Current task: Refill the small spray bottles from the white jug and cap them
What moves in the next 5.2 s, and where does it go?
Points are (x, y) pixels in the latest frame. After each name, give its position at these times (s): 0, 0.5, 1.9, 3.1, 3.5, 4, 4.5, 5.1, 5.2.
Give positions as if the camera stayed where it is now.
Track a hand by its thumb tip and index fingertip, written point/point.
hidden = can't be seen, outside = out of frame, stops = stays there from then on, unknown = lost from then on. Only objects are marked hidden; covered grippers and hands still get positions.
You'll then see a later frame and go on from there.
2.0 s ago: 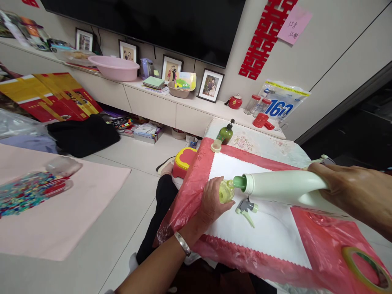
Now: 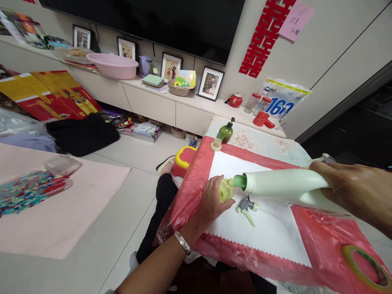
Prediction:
white detergent jug with green spout: (294, 189) (294, 190) (284, 168) stops
grey and pale green trigger spray head: (246, 206) (246, 206) (246, 206) (247, 207) (258, 193) (328, 186) (258, 174) (235, 183) (234, 182)
left hand: (231, 200)/(223, 177) (231, 201)/(221, 177) (227, 197)/(216, 175) (225, 202)/(215, 179) (226, 203)/(216, 178) stops
right hand: (321, 186)/(325, 187) (320, 192)/(318, 187) (287, 174)/(287, 175) (257, 212)/(252, 205) (264, 199)/(262, 190) (297, 182)/(298, 168) (250, 179)/(247, 169) (233, 188)/(229, 177) (233, 188)/(229, 176)

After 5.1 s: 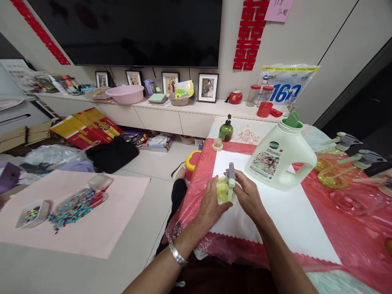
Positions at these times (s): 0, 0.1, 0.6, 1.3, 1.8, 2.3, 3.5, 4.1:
small yellow translucent spray bottle: (224, 190) (224, 190) (239, 187) stops
grey and pale green trigger spray head: (232, 177) (231, 177) (248, 175) (246, 175) (245, 174) (246, 174) (245, 174) (243, 178)
left hand: (230, 203)/(218, 177) (232, 201)/(219, 176) (249, 200)/(236, 176) (227, 257)/(239, 253) (229, 252)/(223, 258) (235, 256)/(233, 246) (219, 195)/(219, 176) (241, 183)/(241, 172)
right hand: (230, 182)/(226, 173) (231, 182)/(226, 172) (245, 180)/(243, 169) stops

